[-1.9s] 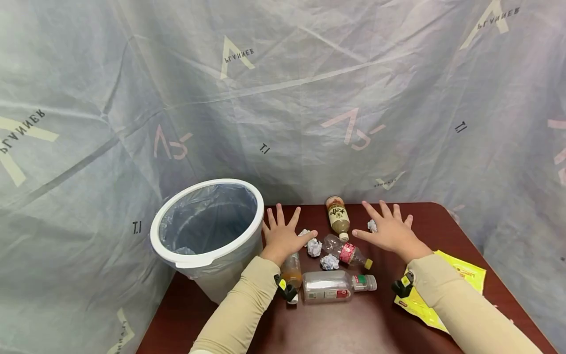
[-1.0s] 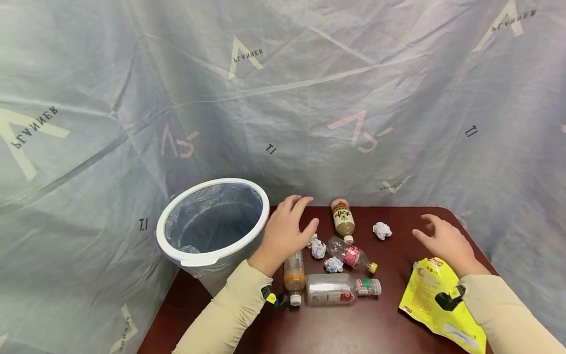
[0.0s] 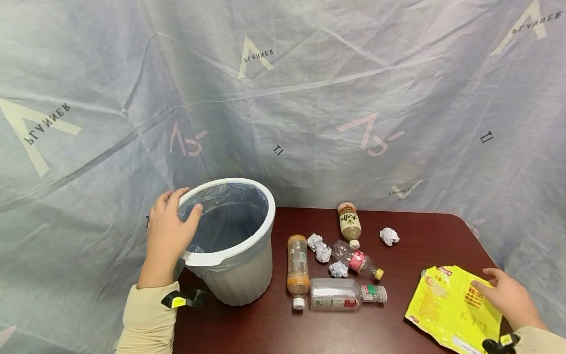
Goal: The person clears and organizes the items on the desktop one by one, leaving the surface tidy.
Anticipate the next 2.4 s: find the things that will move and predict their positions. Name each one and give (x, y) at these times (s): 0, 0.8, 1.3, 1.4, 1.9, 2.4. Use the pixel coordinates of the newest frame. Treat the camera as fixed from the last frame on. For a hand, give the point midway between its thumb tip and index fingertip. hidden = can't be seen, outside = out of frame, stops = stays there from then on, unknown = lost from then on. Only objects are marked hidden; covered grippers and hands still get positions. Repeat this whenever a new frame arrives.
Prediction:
yellow snack bag: (454, 309) (453, 307) (450, 299) (451, 297) (453, 273) (444, 228)
gray trash bin with white rim: (226, 239) (229, 239) (235, 236) (237, 236) (240, 234) hidden
left hand: (194, 196) (183, 205) (192, 201) (194, 201) (200, 200) unknown
right hand: (480, 282) (486, 305) (480, 300) (480, 295) (485, 270) (478, 211)

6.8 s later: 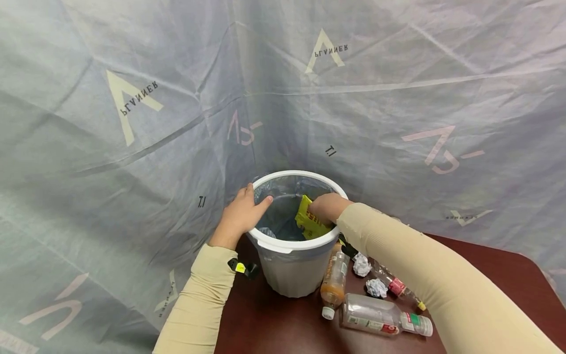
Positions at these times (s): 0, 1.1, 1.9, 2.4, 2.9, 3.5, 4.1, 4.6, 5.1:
tea bottle with cream label: hidden (409, 247) (409, 247) (409, 247) (409, 247) (413, 242) (412, 237) (417, 236) (422, 235)
right hand: (324, 221) (314, 187) (396, 183) (408, 205) (403, 233) (403, 246) (410, 240) (414, 231) (418, 224)

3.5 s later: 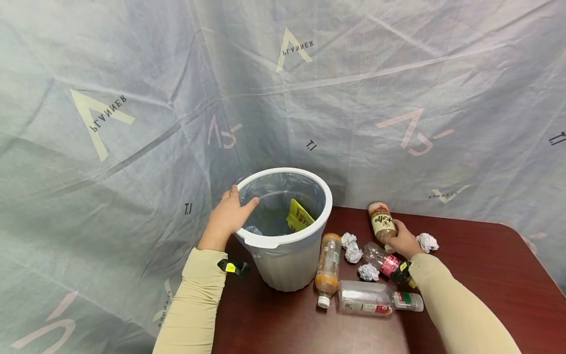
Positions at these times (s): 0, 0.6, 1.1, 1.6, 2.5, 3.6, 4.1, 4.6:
tea bottle with cream label: (383, 223) (381, 219) (384, 217) (385, 216) (384, 190) (350, 159) (317, 160) (297, 174)
right hand: (389, 231) (394, 224) (397, 215) (399, 208) (406, 183) (378, 149) (347, 146) (321, 148)

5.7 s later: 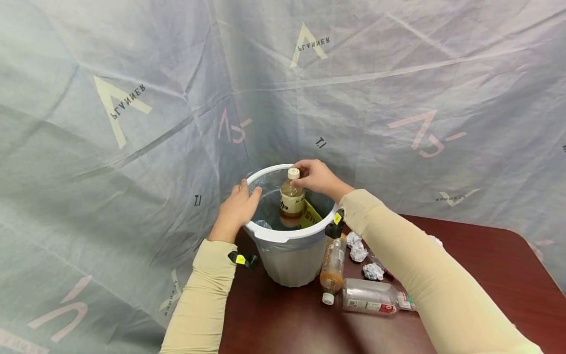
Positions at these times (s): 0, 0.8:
right hand: (291, 177) (280, 179)

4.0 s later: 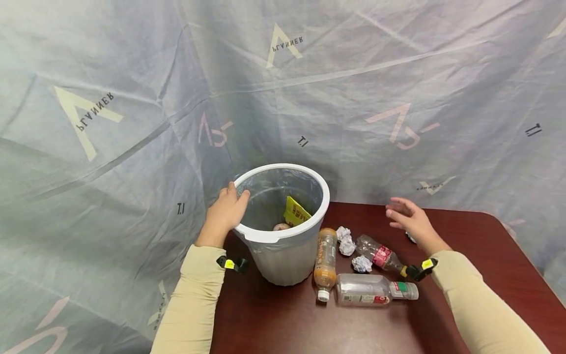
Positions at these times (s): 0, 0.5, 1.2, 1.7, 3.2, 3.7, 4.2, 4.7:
small cola bottle with red label and yellow cap: (380, 256) (380, 256) (380, 254) (382, 227) (337, 164) (305, 167) (282, 181) (276, 194)
right hand: (390, 206) (388, 236) (385, 252) (387, 225) (340, 159) (307, 163) (286, 178) (280, 191)

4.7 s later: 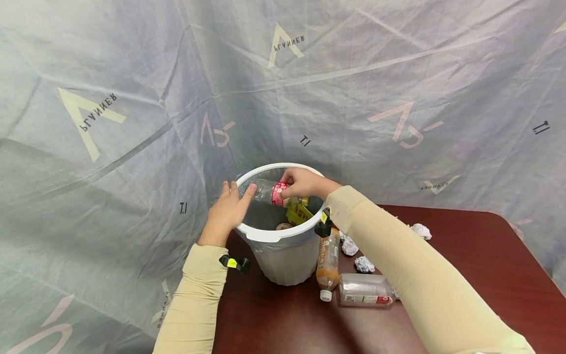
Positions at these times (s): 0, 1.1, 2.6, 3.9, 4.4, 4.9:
clear flat bottle with red and green labels: (372, 290) (372, 290) (372, 290) (382, 260) (383, 228) (382, 195)
right hand: (282, 190) (308, 160) (378, 255) (389, 262) (391, 228) (392, 194)

